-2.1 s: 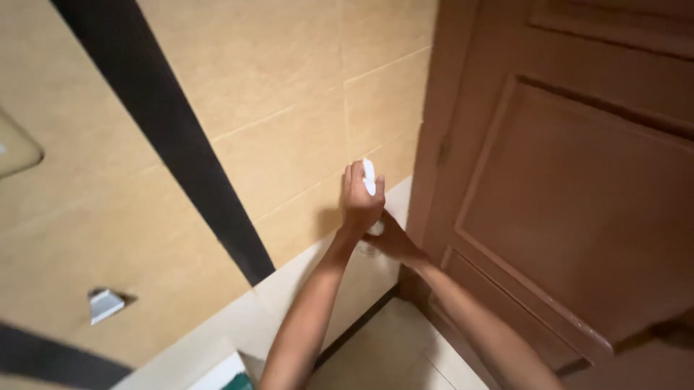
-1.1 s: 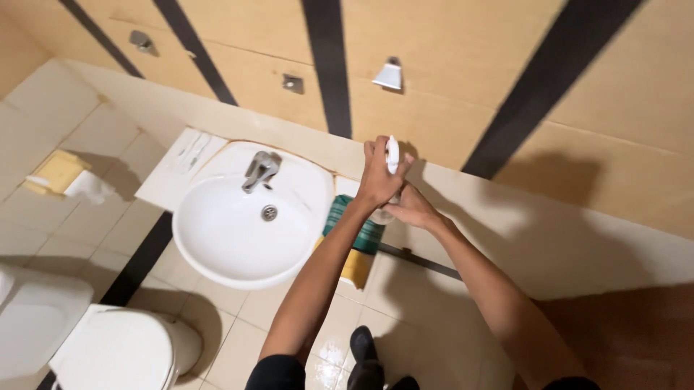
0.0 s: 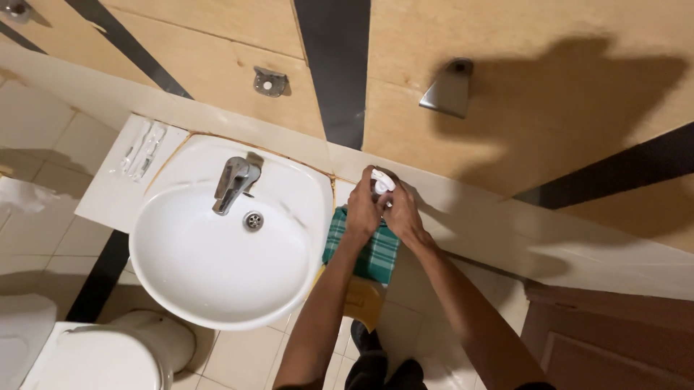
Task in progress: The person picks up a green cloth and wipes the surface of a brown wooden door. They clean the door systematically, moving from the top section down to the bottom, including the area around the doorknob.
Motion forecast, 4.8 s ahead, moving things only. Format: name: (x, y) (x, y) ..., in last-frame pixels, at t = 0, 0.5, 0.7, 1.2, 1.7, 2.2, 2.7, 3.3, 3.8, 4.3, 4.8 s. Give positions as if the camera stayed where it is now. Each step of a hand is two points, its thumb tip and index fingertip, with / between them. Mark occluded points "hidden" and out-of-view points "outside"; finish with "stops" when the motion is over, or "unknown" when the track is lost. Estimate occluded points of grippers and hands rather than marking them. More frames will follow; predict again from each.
clear spray bottle with white trigger: (381, 192) (385, 197) (382, 194) (366, 197) (367, 190) (357, 187) (343, 196) (303, 208) (299, 203) (345, 173) (345, 173)
green plaid cloth: (363, 247) (363, 247) (363, 247) (363, 247) (363, 247) (363, 247) (363, 247) (363, 247) (363, 247) (293, 238) (304, 242)
left hand: (387, 195)/(373, 166) (395, 201)/(380, 172) (392, 197)/(375, 169) (376, 199)/(353, 174) (374, 192)/(351, 165) (364, 192)/(341, 165) (351, 203)/(323, 175) (303, 217)/(275, 198) (287, 215)/(259, 199) (307, 251)/(300, 206) (315, 248)/(306, 214)
right hand: (382, 200)/(381, 170) (392, 207)/(389, 185) (391, 198)/(384, 175) (373, 194)/(364, 184) (368, 198)/(365, 175) (361, 193)/(354, 176) (351, 208)/(348, 203) (308, 222)/(306, 213) (292, 222)/(298, 196) (327, 245)/(332, 209) (339, 244)/(339, 218)

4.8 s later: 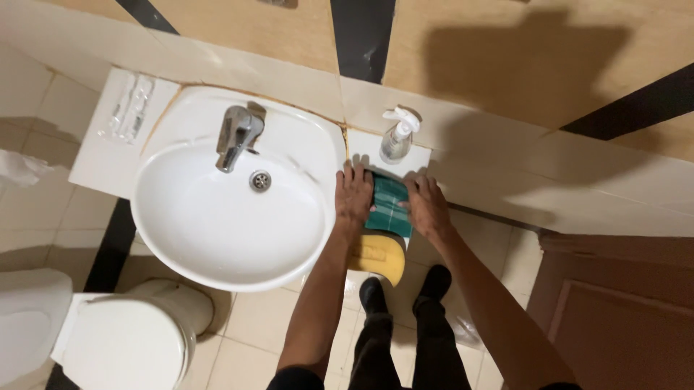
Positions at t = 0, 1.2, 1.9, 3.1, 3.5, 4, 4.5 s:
green plaid cloth: (387, 204) outside hidden hidden hidden hidden hidden
left hand: (371, 207)/(365, 172) outside unknown
right hand: (400, 205)/(403, 179) outside unknown

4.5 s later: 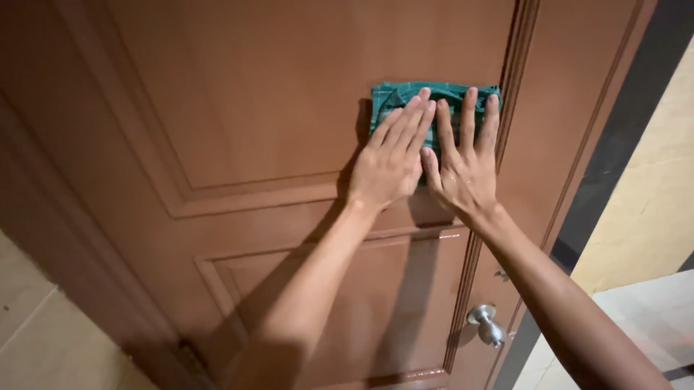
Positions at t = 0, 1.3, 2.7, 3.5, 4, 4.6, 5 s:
green plaid cloth: (434, 128) (288, 138) (370, 145) (263, 140) (258, 77) (314, 49) (281, 80)
left hand: (418, 150)/(426, 101) (293, 157)/(273, 115) (353, 159)/(360, 112) (259, 150)/(242, 103) (255, 84)/(241, 31) (309, 56)/(303, 2) (275, 90)/(267, 36)
right hand: (426, 148)/(443, 105) (298, 149)/(284, 105) (366, 160)/(374, 115) (265, 149)/(257, 102) (264, 85)/(260, 34) (317, 59)/(323, 11) (285, 92)/(290, 43)

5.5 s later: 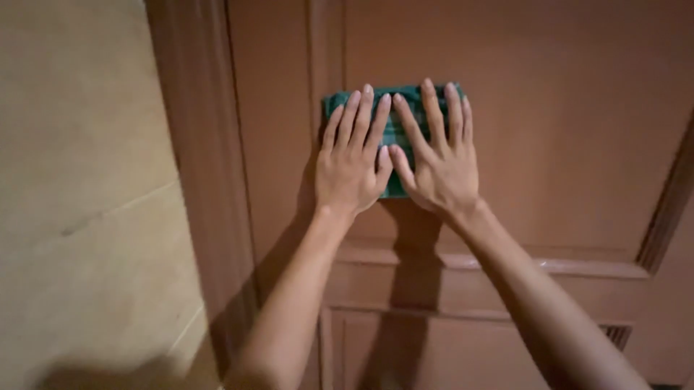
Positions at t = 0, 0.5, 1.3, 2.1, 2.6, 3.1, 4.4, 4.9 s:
green plaid cloth: (393, 139) (423, 132) (552, 123) (611, 80) (649, 59) (644, 33) (651, 42) (647, 70)
left hand: (385, 147)/(383, 96) (415, 145)/(412, 96) (541, 152)/(561, 79) (572, 95)/(630, 53) (638, 109)/(650, 29) (650, 55)/outside (644, 63)/outside (637, 97)/(656, 32)
right hand: (392, 148)/(400, 98) (425, 145)/(429, 92) (537, 143)/(571, 86) (632, 114)/(654, 52) (649, 108)/outside (641, 60)/outside (663, 50)/outside (653, 81)/outside

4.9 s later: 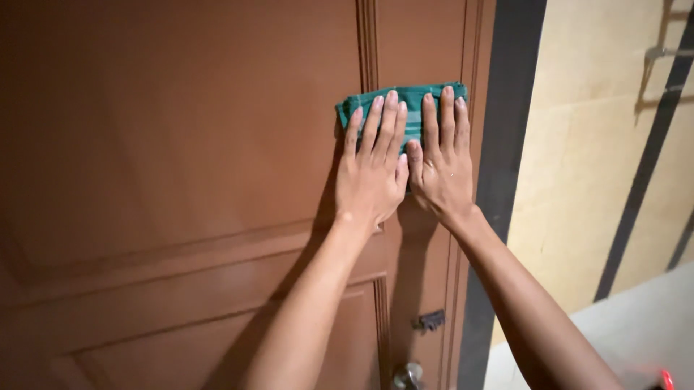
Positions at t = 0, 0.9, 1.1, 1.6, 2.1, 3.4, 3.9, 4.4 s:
green plaid cloth: (404, 132) (378, 213) (335, 211) (129, 199) outside (13, 180) (23, 246) (29, 326)
left hand: (405, 155)/(398, 102) (366, 272)/(368, 187) (325, 273)/(319, 179) (108, 227)/(96, 183) outside (14, 225)/outside (20, 301)/outside (27, 384)/outside
right hand: (413, 140)/(430, 100) (373, 241)/(402, 185) (327, 240)/(356, 181) (157, 254)/(131, 179) (44, 231)/outside (10, 216)/(8, 146) (22, 288)/(17, 216) outside/(28, 300)

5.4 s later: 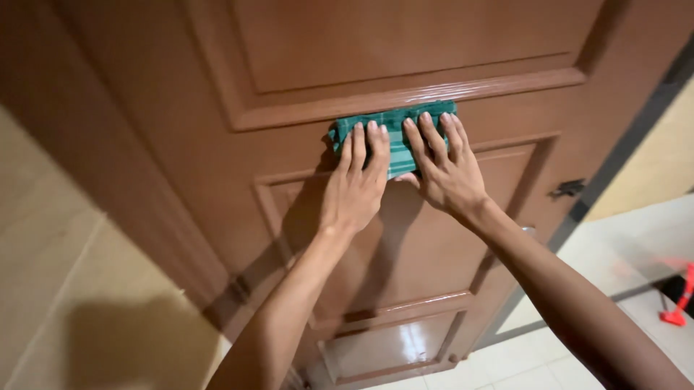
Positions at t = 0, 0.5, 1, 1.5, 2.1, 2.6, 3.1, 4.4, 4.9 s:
green plaid cloth: (395, 141) (488, 133) (538, 112) (553, 69) (513, 112) (431, 133) (327, 150) (267, 212) (249, 168)
left hand: (375, 170)/(379, 130) (473, 158)/(490, 120) (518, 138)/(541, 99) (541, 92)/(560, 53) (492, 133)/(509, 103) (402, 155)/(425, 122) (297, 180)/(315, 142) (262, 242)/(252, 212) (240, 206)/(228, 171)
right hand: (396, 173)/(409, 126) (508, 155)/(506, 116) (559, 133)/(561, 94) (580, 89)/(584, 44) (523, 134)/(534, 96) (438, 163)/(448, 117) (344, 183)/(339, 139) (298, 224)/(268, 201) (279, 179)/(249, 155)

